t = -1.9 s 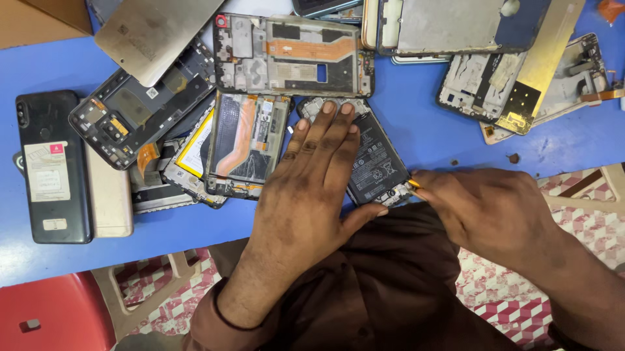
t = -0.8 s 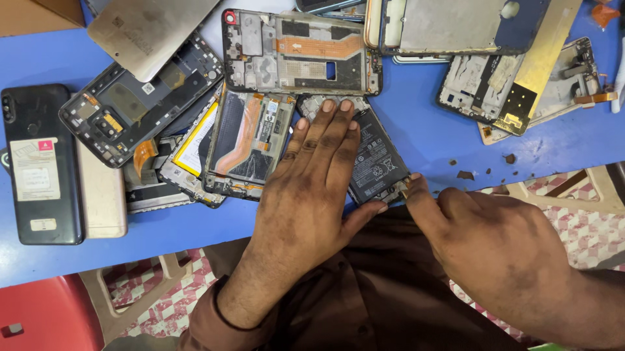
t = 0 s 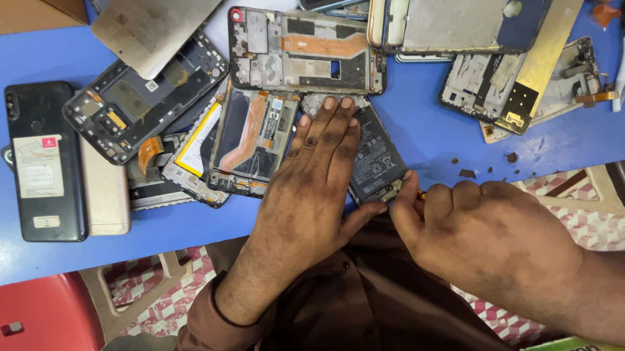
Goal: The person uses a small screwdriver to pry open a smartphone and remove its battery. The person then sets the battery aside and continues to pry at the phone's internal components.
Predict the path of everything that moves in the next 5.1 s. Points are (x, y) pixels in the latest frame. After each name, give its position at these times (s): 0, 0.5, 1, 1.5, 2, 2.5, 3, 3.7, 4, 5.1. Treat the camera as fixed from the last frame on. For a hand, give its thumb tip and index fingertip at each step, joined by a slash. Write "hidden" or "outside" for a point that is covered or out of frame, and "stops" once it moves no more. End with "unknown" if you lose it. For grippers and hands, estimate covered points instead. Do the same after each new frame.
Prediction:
small orange screwdriver: (422, 196) (419, 178) (414, 165) (396, 172) (393, 177) (392, 180) (375, 193) (362, 194) (359, 191) (355, 189)
opened smartphone with black Mi battery: (363, 150) (366, 153) (369, 156) (365, 154) (364, 157) (355, 157) (339, 163) (336, 161) stops
cracked phone display with bent orange ribbon cable: (254, 140) (254, 140) (254, 140) (254, 140) (254, 140) (256, 136) (258, 135) (255, 126) (259, 128) (258, 118)
left hand: (381, 209)/(353, 125) (382, 194)/(352, 124) (371, 203)/(362, 128) (383, 221)/(365, 127) (381, 221)/(362, 128) (371, 223)/(342, 144) (375, 226)/(309, 172) (348, 212)/(291, 161) (343, 211)/(289, 160) (342, 211)/(290, 156)
right hand: (439, 212)/(429, 187) (431, 196)/(427, 172) (419, 173)/(420, 152) (400, 178)/(402, 163) (406, 181)/(395, 162) (395, 189)/(393, 170) (377, 201)/(378, 184) (364, 195)/(366, 190) (365, 199)/(366, 192) (362, 202)/(371, 198)

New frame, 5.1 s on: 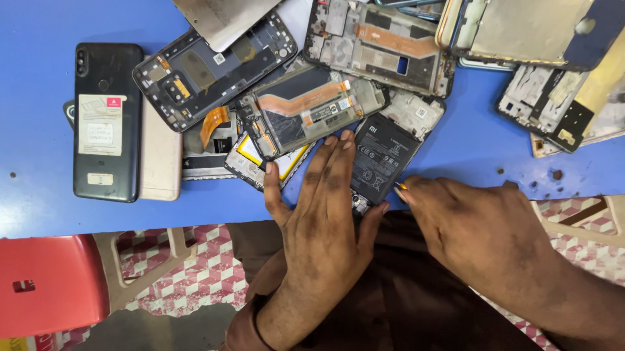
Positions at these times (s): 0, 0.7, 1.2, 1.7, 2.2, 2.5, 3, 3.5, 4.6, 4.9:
small orange screwdriver: (402, 186) (407, 188) (405, 187) (407, 186) (409, 185) (410, 185) (437, 175) (437, 150) (418, 159) (425, 161)
opened smartphone with black Mi battery: (388, 151) (388, 154) (390, 154) (387, 149) (385, 151) (384, 152) (396, 156) (401, 150) (391, 150) (393, 154)
left hand: (384, 208)/(345, 144) (383, 207)/(345, 144) (387, 205)/(347, 145) (383, 203)/(347, 142) (382, 204)/(344, 143) (381, 204)/(340, 140) (384, 210)/(362, 156) (386, 205)/(367, 150) (381, 202)/(355, 146) (383, 204)/(357, 149)
right hand: (408, 200)/(417, 197) (400, 197)/(415, 189) (402, 192)/(409, 185) (400, 189)/(410, 176) (404, 185)/(410, 174) (424, 174)/(430, 166) (436, 187)/(443, 171) (432, 170)/(459, 160) (425, 181)/(438, 171) (439, 190)/(436, 167)

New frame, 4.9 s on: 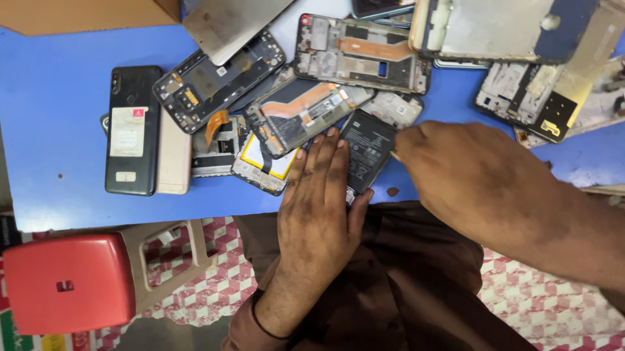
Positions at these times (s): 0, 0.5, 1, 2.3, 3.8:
small orange screwdriver: (403, 151) (413, 152) (442, 153) (415, 144) (414, 155)
opened smartphone with black Mi battery: (373, 146) (389, 148) (392, 142) (359, 150) (364, 172)
left hand: (369, 194)/(340, 143) (377, 189)/(356, 142) (361, 183)/(359, 140) (332, 180)/(327, 142) (342, 214)/(309, 192)
right hand: (409, 172)/(403, 151) (411, 167)/(425, 155) (444, 171)/(451, 159) (442, 143)/(433, 139) (419, 161)/(416, 142)

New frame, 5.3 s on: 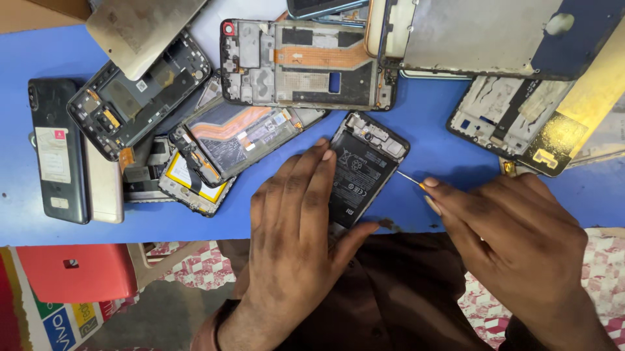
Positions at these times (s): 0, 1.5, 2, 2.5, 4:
small orange screwdriver: (422, 185) (411, 207) (405, 214) (388, 213) (387, 203)
opened smartphone with black Mi battery: (357, 175) (341, 169) (332, 178) stops
left hand: (373, 225)/(326, 154) (341, 220)/(322, 137) (338, 226)/(318, 144) (339, 224)/(319, 148) (322, 229)/(301, 159)
right hand: (428, 200)/(430, 177) (397, 207)/(404, 190) (390, 207)/(397, 196) (379, 215)/(385, 205) (388, 222)/(409, 213)

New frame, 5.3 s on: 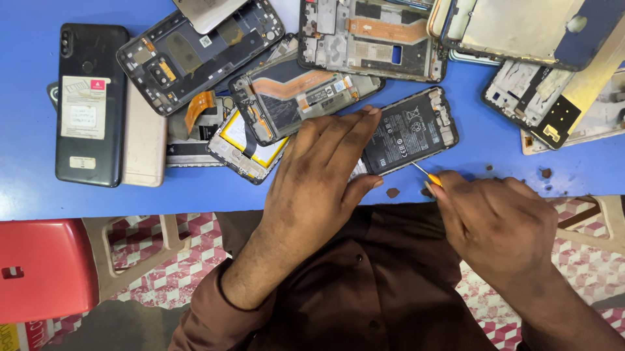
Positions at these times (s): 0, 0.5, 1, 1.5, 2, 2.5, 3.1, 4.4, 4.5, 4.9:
small orange screwdriver: (434, 179) (432, 182) (419, 185) (414, 179) (416, 186) (407, 180) (406, 178) stops
right hand: (435, 185)/(447, 183) (430, 188)/(442, 184) (421, 191)/(432, 185) (443, 207)/(449, 191) (411, 189)/(424, 186) (408, 185)/(415, 174) (421, 193)/(416, 177) (402, 180)/(407, 175) stops

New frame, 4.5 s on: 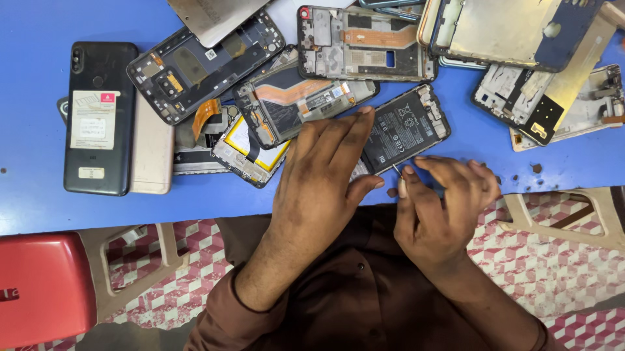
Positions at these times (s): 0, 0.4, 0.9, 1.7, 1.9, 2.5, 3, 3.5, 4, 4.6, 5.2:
small orange screwdriver: (399, 175) (401, 176) (406, 182) (400, 176) (399, 176) (399, 177) (407, 185) (423, 201) (407, 189) (399, 179) (392, 176)
right hand: (402, 180)/(407, 172) (404, 181)/(407, 171) (404, 185)/(416, 178) (399, 179)/(408, 181) (400, 179)/(405, 182) (394, 177)/(401, 173) (401, 186)/(427, 145) (412, 205)/(440, 186) (391, 195)/(412, 171) (399, 185)/(410, 180) (391, 180)/(398, 182)

